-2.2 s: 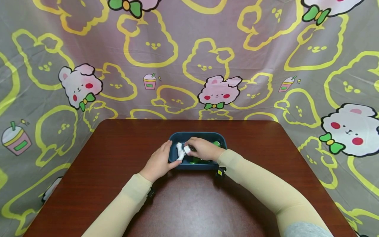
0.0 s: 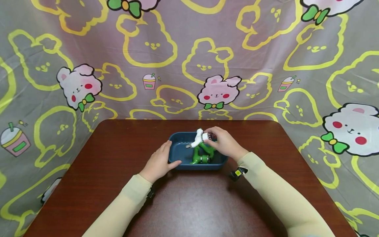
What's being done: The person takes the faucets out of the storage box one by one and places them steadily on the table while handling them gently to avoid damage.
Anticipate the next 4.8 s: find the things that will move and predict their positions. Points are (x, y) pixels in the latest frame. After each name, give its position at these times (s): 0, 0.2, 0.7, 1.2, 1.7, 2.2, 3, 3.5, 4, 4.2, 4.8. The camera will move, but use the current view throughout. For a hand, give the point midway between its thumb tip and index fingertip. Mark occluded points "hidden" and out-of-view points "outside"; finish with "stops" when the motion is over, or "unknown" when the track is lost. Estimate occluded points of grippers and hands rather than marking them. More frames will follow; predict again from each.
white faucet: (200, 138) (204, 136) (214, 131) (221, 128) (229, 125) (226, 128) (226, 132) stops
right hand: (204, 138) (209, 137) (219, 133) (227, 130) (231, 127) (229, 129) (227, 133) (227, 133) (226, 134) (227, 135) (227, 137)

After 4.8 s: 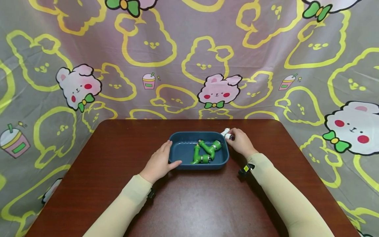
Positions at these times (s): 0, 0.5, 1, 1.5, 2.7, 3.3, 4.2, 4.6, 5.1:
right hand: (228, 137) (228, 140) (228, 140) (228, 141) (223, 132) (213, 139) (205, 155) (204, 158) (204, 160)

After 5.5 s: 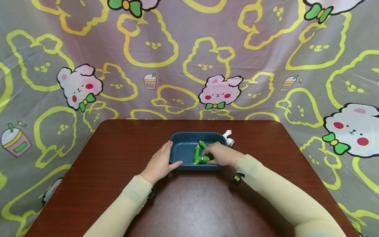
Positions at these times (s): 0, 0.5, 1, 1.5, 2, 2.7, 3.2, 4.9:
green faucet: (199, 158) (199, 158) (199, 157) (198, 156) (198, 155) (199, 153) (199, 150) (213, 137)
right hand: (204, 161) (204, 161) (204, 158) (203, 156) (202, 155) (202, 153) (203, 150) (218, 140)

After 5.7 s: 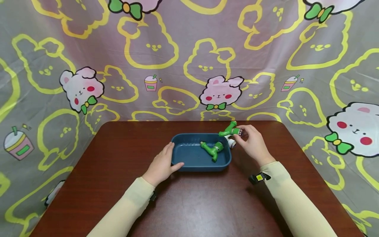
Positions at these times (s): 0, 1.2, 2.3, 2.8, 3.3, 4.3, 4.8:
green faucet: (231, 130) (243, 131) (243, 135) stops
right hand: (236, 132) (247, 133) (247, 136) (247, 138) (247, 140) (246, 140) (247, 134)

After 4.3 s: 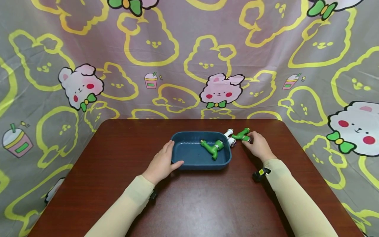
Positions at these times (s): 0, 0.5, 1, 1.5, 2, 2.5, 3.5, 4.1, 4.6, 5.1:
right hand: (246, 139) (247, 133) (235, 133) (222, 139) (214, 147) stops

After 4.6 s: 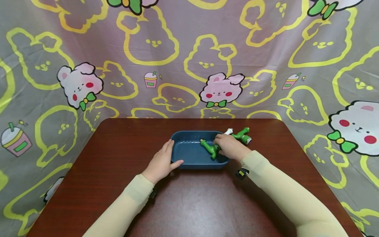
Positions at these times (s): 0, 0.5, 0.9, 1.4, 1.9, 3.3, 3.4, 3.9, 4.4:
green faucet: (211, 149) (211, 149) (211, 149) (209, 150) (208, 151) (205, 151) (205, 151) (205, 148) (206, 143)
right hand: (215, 149) (215, 148) (215, 149) (215, 147) (213, 150) (208, 151) (208, 151) (208, 149) (210, 145)

